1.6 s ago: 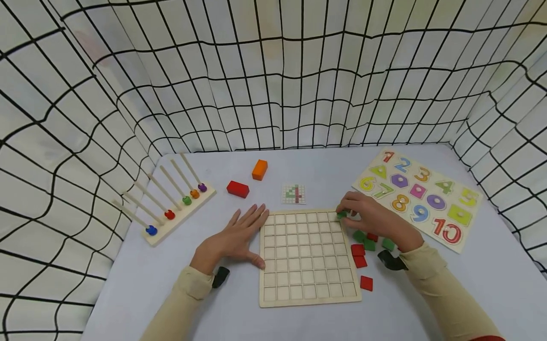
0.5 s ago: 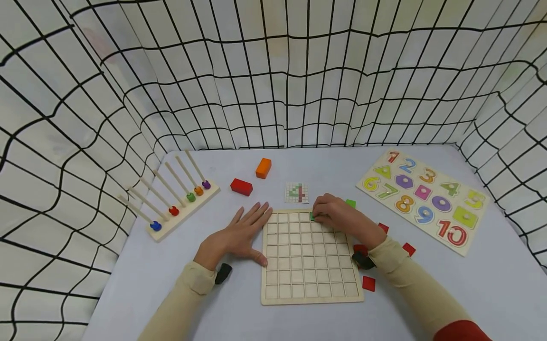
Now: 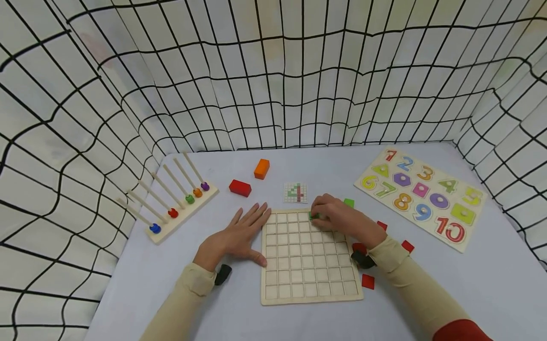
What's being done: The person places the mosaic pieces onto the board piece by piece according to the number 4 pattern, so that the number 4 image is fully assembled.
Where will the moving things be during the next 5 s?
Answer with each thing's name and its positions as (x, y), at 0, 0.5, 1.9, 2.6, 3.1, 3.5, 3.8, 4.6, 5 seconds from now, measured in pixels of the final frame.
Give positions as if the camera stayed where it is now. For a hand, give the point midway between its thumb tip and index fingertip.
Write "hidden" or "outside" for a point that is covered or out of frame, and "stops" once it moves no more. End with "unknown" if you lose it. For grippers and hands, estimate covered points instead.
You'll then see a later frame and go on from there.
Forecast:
green square mosaic tile: hidden hidden (354, 232) (330, 226) (312, 227) (303, 226) stops
right hand: (302, 220) (310, 226) (340, 234) (318, 229) (300, 230) (295, 231) (295, 232) (312, 231) (323, 232)

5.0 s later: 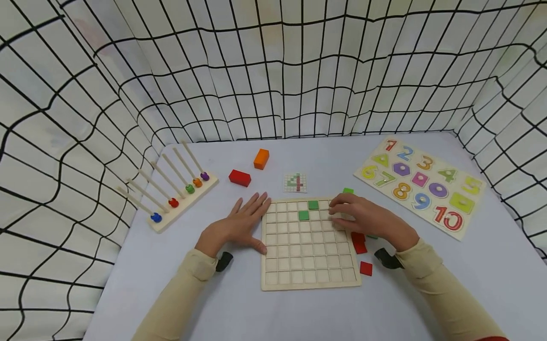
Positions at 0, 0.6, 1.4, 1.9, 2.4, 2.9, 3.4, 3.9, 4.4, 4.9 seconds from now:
light green square mosaic tile: (348, 191) (348, 191) (348, 191) (348, 191) (348, 191) (347, 193) (343, 196) (324, 204) (306, 216) (292, 226)
right hand: (322, 220) (345, 228) (356, 237) (356, 236) (349, 207) (334, 198) (324, 202) (308, 210) (295, 222) (283, 233)

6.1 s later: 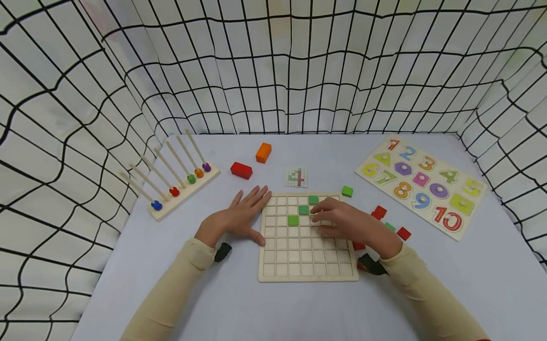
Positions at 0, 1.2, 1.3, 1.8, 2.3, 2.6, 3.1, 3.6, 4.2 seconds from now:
green square mosaic tile: hidden (374, 231) (374, 229) (350, 224) (323, 224) (314, 223) (326, 218) (351, 207) (353, 208)
right hand: (306, 227) (357, 238) (357, 237) (341, 230) (313, 230) (302, 229) (315, 222) (338, 203) (334, 196)

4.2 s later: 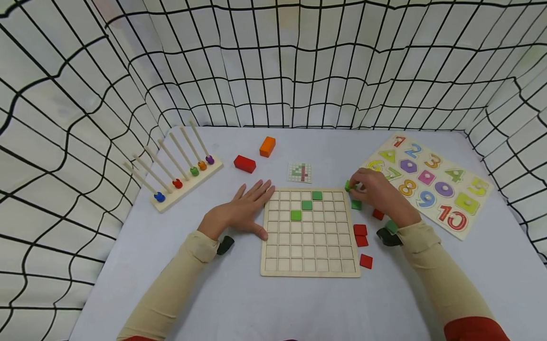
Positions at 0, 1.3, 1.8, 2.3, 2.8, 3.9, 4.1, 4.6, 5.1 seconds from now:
green square mosaic tile: (356, 205) (356, 205) (356, 205) (356, 205) hidden (357, 205) (356, 208) (331, 221) (302, 234)
light green square mosaic tile: (350, 186) (288, 225) stops
right hand: (338, 192) (279, 228) (273, 232) (274, 235) (311, 217) (345, 210) (343, 211) (323, 224) (293, 233)

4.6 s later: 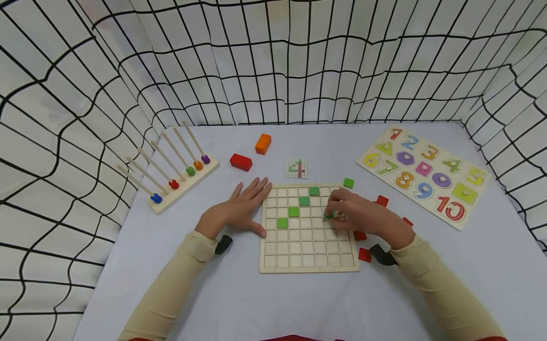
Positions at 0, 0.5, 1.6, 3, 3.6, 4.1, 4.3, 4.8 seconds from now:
green square mosaic tile: (329, 216) (300, 230) (283, 235) stops
light green square mosaic tile: (349, 183) (349, 183) (349, 183) (349, 183) (349, 183) (352, 185) (351, 188) (336, 206)
right hand: (321, 219) (291, 230) (288, 229) (376, 218) (349, 194) (337, 191) (338, 195) (322, 212)

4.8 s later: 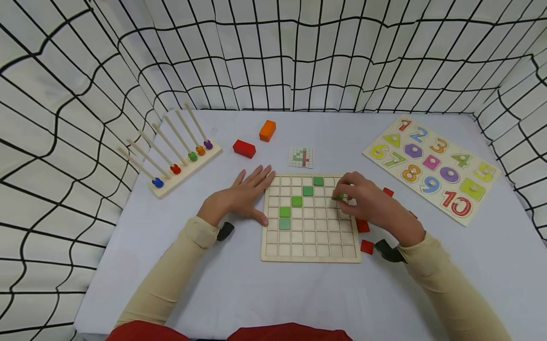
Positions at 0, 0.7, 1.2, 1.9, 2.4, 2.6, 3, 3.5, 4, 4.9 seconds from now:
green square mosaic tile: (394, 213) (394, 213) (394, 213) (394, 213) (394, 213) (397, 214) (389, 211) (351, 214) (313, 225) (309, 224)
light green square mosaic tile: (340, 197) (297, 222) stops
right hand: (326, 202) (287, 227) (287, 232) (325, 226) (367, 216) (376, 219) (372, 217) (338, 218) (302, 229) (332, 228)

